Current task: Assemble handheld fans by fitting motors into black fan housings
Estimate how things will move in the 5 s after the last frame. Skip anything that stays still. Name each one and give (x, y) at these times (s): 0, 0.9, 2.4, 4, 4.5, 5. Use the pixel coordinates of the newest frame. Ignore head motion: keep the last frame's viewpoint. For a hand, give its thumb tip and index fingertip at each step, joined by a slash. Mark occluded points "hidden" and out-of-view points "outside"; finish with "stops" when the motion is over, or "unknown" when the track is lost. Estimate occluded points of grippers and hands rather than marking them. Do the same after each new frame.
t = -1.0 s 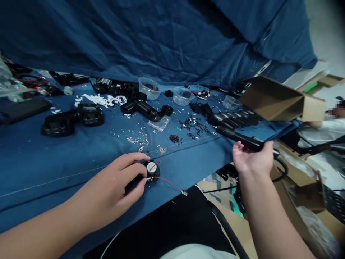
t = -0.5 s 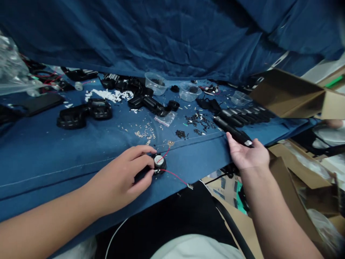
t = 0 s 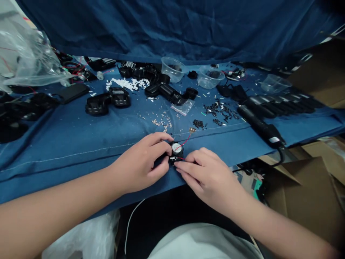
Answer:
fan motor with red wires: (177, 150) (172, 148) (167, 152) (170, 157) (172, 156) (177, 164)
curved black fan housing cover: (171, 94) (171, 94) (171, 94) (251, 146) (196, 139) (204, 140)
left hand: (166, 158)/(171, 158) (160, 154)/(163, 157) (157, 168)/(160, 157) (175, 169)/(177, 140) (174, 170)/(164, 150) (177, 180)/(167, 158)
right hand: (181, 172)/(174, 169) (196, 131)/(191, 134) (186, 102)/(190, 97) (258, 136)/(264, 135) (197, 146)/(184, 137) (205, 148)/(201, 131)

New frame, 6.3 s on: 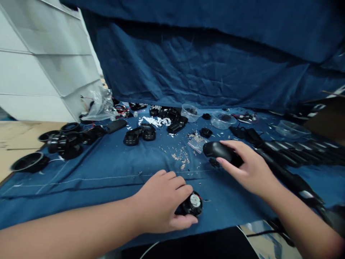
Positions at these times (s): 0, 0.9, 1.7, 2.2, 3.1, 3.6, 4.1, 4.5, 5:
fan motor with red wires: (195, 201) (195, 199) (196, 199) (196, 199) (195, 198) (193, 192) (193, 193) (195, 200) (195, 201)
curved black fan housing cover: (222, 153) hidden (198, 142) stops
flat black fan housing half: hidden hidden hidden (172, 113) (197, 111) (259, 196) (232, 198) (227, 205) (217, 203)
left hand: (196, 225)/(191, 195) (198, 217)/(187, 195) (198, 222)/(185, 194) (199, 223)/(185, 194) (197, 220)/(184, 194) (192, 208)/(187, 188) (193, 209)/(189, 186) (195, 212)/(189, 192) (194, 213)/(189, 192)
right hand: (219, 158)/(220, 144) (113, 136)/(114, 130) (173, 113)/(175, 110) (172, 118)/(174, 114) (198, 114)/(205, 117) (254, 199)/(245, 181) (236, 213)/(222, 191) (225, 227)/(212, 188) (213, 224)/(200, 187)

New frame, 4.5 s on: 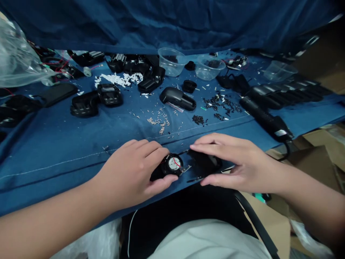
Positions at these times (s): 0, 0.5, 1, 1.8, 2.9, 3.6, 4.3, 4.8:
black electric screwdriver: (264, 118) (264, 118) (264, 118) (264, 118) (264, 118) (264, 118) (264, 119) (275, 108)
flat black fan housing half: (208, 163) (198, 163) (196, 163) (194, 164) (191, 166) (183, 169) (190, 162) (190, 162)
left hand: (175, 175)/(169, 157) (174, 177)/(169, 157) (175, 178)/(166, 159) (174, 181)/(165, 160) (178, 190)/(165, 162) (172, 183)/(167, 161) (142, 197)/(154, 140) (195, 100)/(208, 75)
right hand: (205, 182)/(192, 149) (193, 183)/(178, 151) (191, 182)/(174, 153) (181, 182)/(171, 152) (179, 183)/(170, 154) (177, 180)/(169, 152) (259, 122)/(263, 121) (274, 119)/(273, 92)

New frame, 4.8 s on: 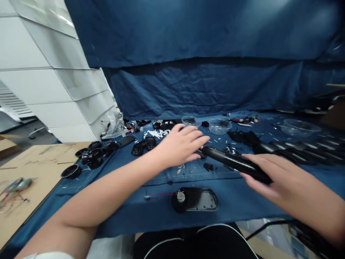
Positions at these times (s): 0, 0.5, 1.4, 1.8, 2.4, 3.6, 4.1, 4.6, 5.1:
black electric screwdriver: (244, 165) (245, 154) (237, 131) (234, 133) stops
left hand: (198, 154)/(205, 141) (210, 153)/(206, 145) (167, 137)/(164, 133) (169, 138)/(167, 133) (170, 139)/(168, 134) (171, 135)/(168, 133) (166, 139)/(165, 136) (163, 140)/(161, 137) (170, 138)/(168, 138)
right hand: (247, 173)/(242, 155) (232, 180)/(229, 168) (243, 121)/(239, 126) (240, 122)/(236, 126) (237, 122)/(232, 125) stops

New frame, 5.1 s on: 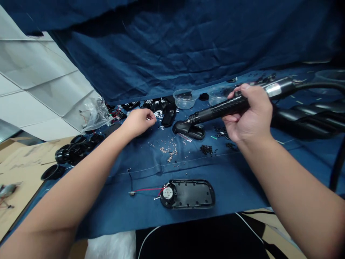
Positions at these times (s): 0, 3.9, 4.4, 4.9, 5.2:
black electric screwdriver: (238, 104) (150, 198) (173, 192) hidden (322, 151)
fan motor with red wires: (168, 193) (173, 193) (176, 192) (173, 190) (169, 192)
flat black fan housing half: (191, 194) (191, 201) (196, 199) (191, 193) (189, 194)
left hand: (158, 122)/(155, 122) (174, 213)/(176, 192) (179, 209)/(173, 190) (177, 213)/(182, 188) (175, 215)/(181, 192)
right hand: (243, 85)/(238, 92) (153, 160)/(171, 182) unknown

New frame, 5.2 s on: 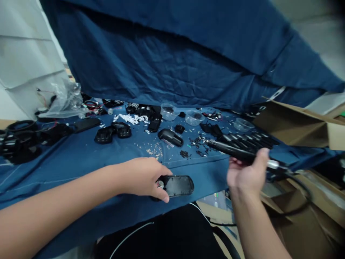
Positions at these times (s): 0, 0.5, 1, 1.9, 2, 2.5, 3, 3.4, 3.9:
black electric screwdriver: (241, 153) (218, 148) (215, 156) stops
fan motor with red wires: (160, 185) (159, 184) (159, 186) (166, 166) (166, 162) (147, 163) (128, 168) stops
curved black fan housing cover: (171, 137) (171, 137) (171, 137) (171, 137) (171, 137) (171, 137) (171, 137) (169, 136) (178, 157)
flat black fan housing half: (176, 186) (176, 185) (176, 188) (177, 176) (176, 173) (154, 178) (133, 189) stops
left hand: (167, 202)/(168, 185) (174, 177)/(172, 179) (161, 185)/(165, 173) (161, 190)/(167, 162) (160, 187)/(165, 159) (131, 173)/(141, 161) (119, 165)/(128, 159) (119, 162)/(131, 156) (116, 169)/(130, 160)
right hand: (266, 148)/(250, 148) (232, 148)/(221, 147) (218, 157)/(209, 154) (168, 181)/(170, 165) (168, 176)/(169, 162) (144, 183)/(151, 161) (144, 166)/(147, 158) (165, 140)/(167, 132) (176, 148)/(174, 147)

